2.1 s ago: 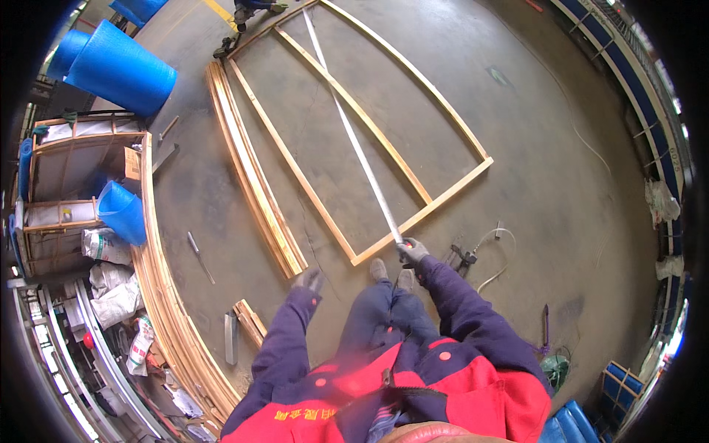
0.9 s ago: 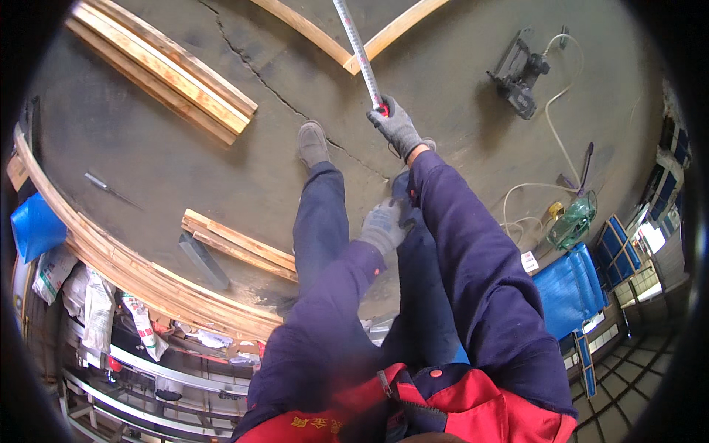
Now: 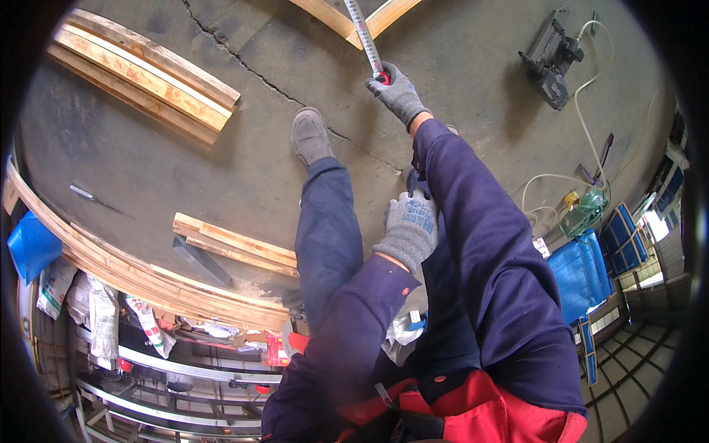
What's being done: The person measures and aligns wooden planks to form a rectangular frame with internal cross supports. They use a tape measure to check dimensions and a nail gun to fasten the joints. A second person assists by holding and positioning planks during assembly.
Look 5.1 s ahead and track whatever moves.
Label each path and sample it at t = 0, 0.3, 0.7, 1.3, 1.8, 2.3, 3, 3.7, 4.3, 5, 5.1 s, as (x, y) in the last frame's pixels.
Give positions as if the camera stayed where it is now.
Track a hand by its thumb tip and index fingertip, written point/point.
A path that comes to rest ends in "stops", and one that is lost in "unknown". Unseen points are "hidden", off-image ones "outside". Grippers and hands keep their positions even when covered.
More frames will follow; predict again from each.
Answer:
red and yellow tape measure: (382, 78) (379, 80) (378, 80) (510, 143) (631, 158) hidden hidden hidden hidden hidden hidden
left hand: (431, 224)/(424, 203) (429, 224)/(423, 203) (428, 222)/(422, 199) (418, 222)/(415, 206) (264, 299)/(258, 296) (536, 94)/(509, 89) unknown
right hand: (366, 83)/(378, 66) (364, 85)/(376, 68) (363, 85)/(375, 68) (495, 148)/(490, 122) (637, 164)/(617, 145) unknown

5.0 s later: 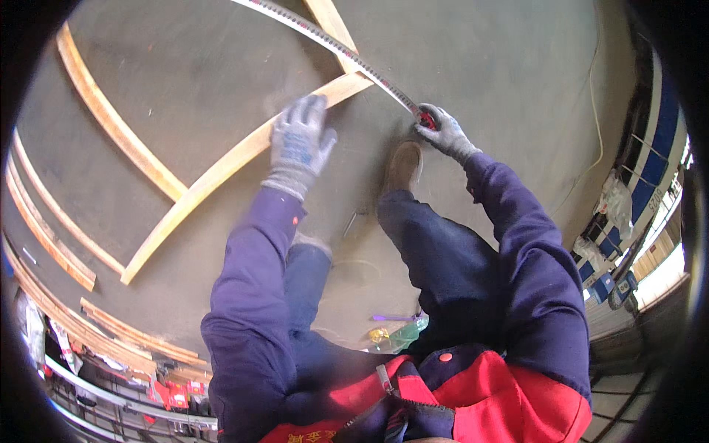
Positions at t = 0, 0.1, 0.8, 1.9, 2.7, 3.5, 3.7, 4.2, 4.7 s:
rectangular wooden frame: (122, 133) (122, 133) (122, 133) (122, 133) (122, 133) (112, 115) stops
left hand: (332, 139)/(325, 102) (350, 150)/(356, 115) (315, 113)/(306, 77) (308, 110)/(300, 80) (340, 96)/(323, 69) (340, 96)/(323, 71) (343, 99)/(327, 74) (348, 102)/(332, 76) (350, 103)/(334, 80)

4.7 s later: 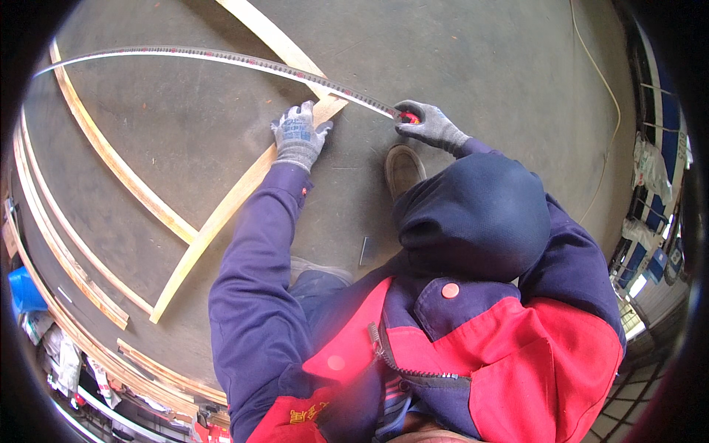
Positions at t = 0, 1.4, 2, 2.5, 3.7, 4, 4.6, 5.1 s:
red and yellow tape measure: (408, 117) (407, 116) (224, 209) (185, 314) (140, 281) (154, 300) (164, 324) (166, 324)
rectangular wooden frame: (119, 168) (101, 162) stops
left hand: (328, 124)/(308, 106) (329, 124)/(304, 92) (231, 207)/(233, 194) (176, 301)/(175, 304) (140, 276)/(136, 272) (155, 296)/(149, 293) (168, 319)/(159, 319) (169, 320)/(160, 319)
right hand: (399, 128)/(395, 111) (398, 128)/(396, 114) (228, 228)/(217, 182) (194, 265)/(169, 243) (183, 265)/(177, 254) (178, 266)/(172, 255) stops

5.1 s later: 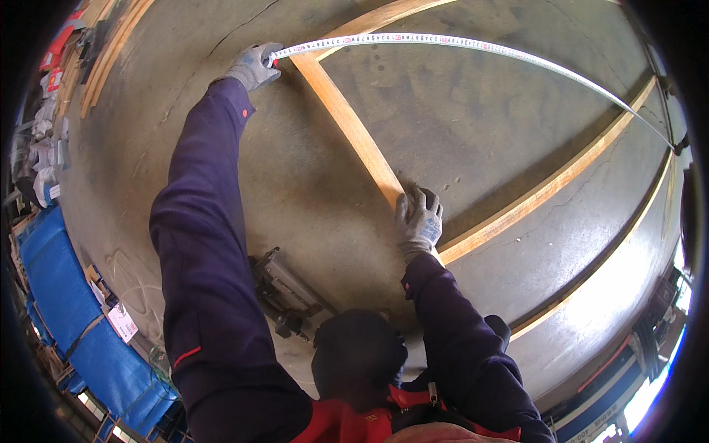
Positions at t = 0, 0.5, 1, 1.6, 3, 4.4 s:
red and yellow tape measure: (269, 60) (278, 61) (236, 70) (248, 115) (263, 81) (271, 85)
rectangular wooden frame: (571, 174) (571, 174) (571, 174) (571, 174) (571, 174) (337, 87)
left hand: (277, 73)/(279, 48) (284, 70)/(284, 48) (249, 91)/(250, 57) (261, 118)/(262, 94) (294, 53)/(330, 51) (329, 62)/(351, 71)
right hand: (401, 199)/(415, 186) (398, 203)/(414, 187) (398, 229)/(415, 204) outside (259, 70)/(285, 82) (271, 73)/(288, 86)

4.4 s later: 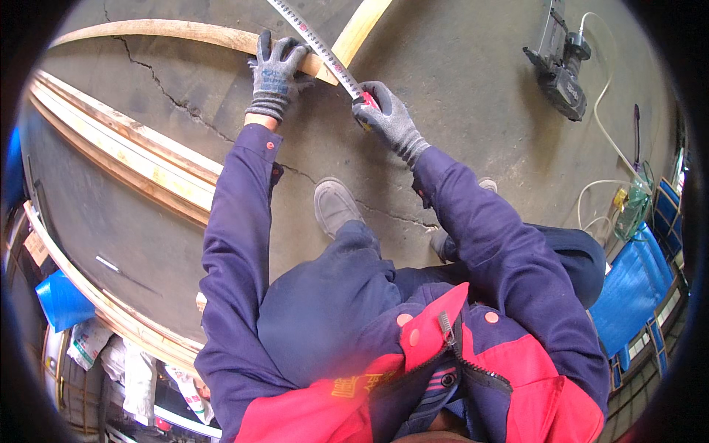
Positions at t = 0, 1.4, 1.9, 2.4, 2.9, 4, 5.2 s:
red and yellow tape measure: (366, 105) (365, 107) (363, 105) (363, 103) (333, 57) (293, 148) hidden
black pneumatic nail gun: (559, 64) (559, 64) (559, 64) (559, 64) (559, 64) (559, 64) (512, 100)
left hand: (308, 78)/(308, 47) (305, 72)/(302, 44) (310, 75)/(304, 43) (307, 87)/(284, 50) (259, 76)/(259, 71) (302, 137)/(302, 126) (306, 113)/(279, 75)
right hand: (353, 109)/(358, 91) (351, 112)/(358, 93) (349, 112)/(357, 94) (352, 108)/(354, 93) (327, 33)/(312, 39) (287, 154)/(287, 118) (502, 146)/(519, 103)

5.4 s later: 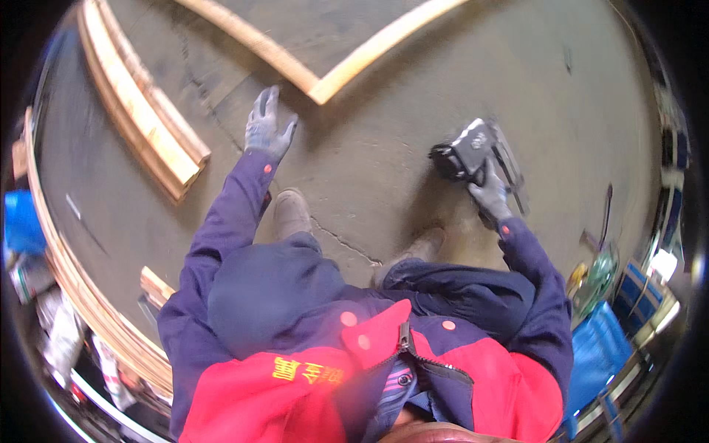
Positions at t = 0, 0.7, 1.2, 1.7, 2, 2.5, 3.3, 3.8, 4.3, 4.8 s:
black pneumatic nail gun: (479, 161) (376, 87) (363, 85) (354, 85) (366, 90) (509, 161) (552, 217) (634, 179) outside outside
left hand: (293, 116)/(274, 86) (282, 50)/(254, 34) (287, 52)/(259, 37) (285, 52)/(255, 36) (283, 50)/(255, 35) (365, 84)/(353, 49) (176, 362)/(144, 335) (453, 30)/(400, 16) (644, 98)/(613, 56) (639, 109)/(611, 76)
right hand: (472, 181)/(488, 152) (386, 123)/(393, 112) (379, 125)/(380, 111) (360, 113)/(368, 111) (367, 116)/(376, 119) (498, 177)/(500, 180) (539, 254)/(534, 264) (627, 197)/(619, 203) outside/(572, 5) outside

